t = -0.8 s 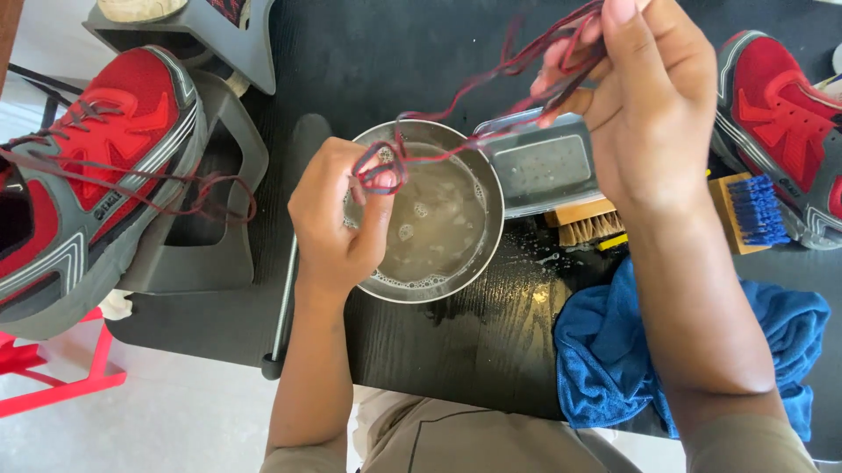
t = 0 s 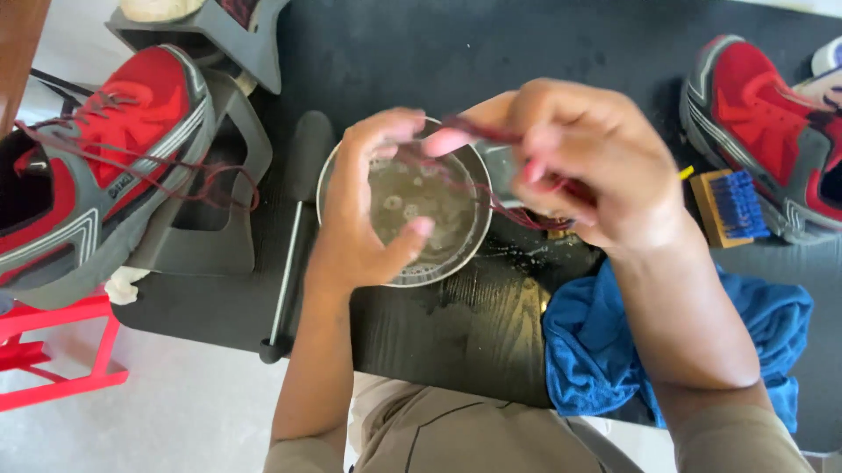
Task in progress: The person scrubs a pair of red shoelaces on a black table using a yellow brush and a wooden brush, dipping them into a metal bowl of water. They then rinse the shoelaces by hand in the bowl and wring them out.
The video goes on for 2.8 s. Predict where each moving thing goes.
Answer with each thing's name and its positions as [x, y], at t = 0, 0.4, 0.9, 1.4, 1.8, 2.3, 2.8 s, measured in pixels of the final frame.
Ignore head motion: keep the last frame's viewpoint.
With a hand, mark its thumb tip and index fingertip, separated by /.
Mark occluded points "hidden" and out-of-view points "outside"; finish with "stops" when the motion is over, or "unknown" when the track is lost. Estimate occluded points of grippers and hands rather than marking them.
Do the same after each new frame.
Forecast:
dark red shoelaces: [507, 184] [498, 184] [562, 300] [551, 310] [535, 293] [548, 286] [549, 284]
round metal bowl: [408, 204] [408, 204] [408, 204] [407, 185] [398, 132] [395, 118] [395, 118]
clear rectangular plastic container: [507, 171] [507, 171] [507, 171] [507, 171] [507, 171] [507, 171] [552, 132]
left hand: [428, 214]/[409, 125] [458, 272]/[468, 311] [430, 286]/[429, 278] [434, 266]/[434, 274] [439, 209]/[423, 214] [514, 233]/[544, 139] [495, 170]/[557, 89]
right hand: [528, 138]/[525, 176] [638, 137]/[630, 158] [705, 265]/[675, 285] [566, 299]/[567, 328] [550, 265]/[546, 290] [557, 260]/[560, 269] [557, 262]/[556, 267]

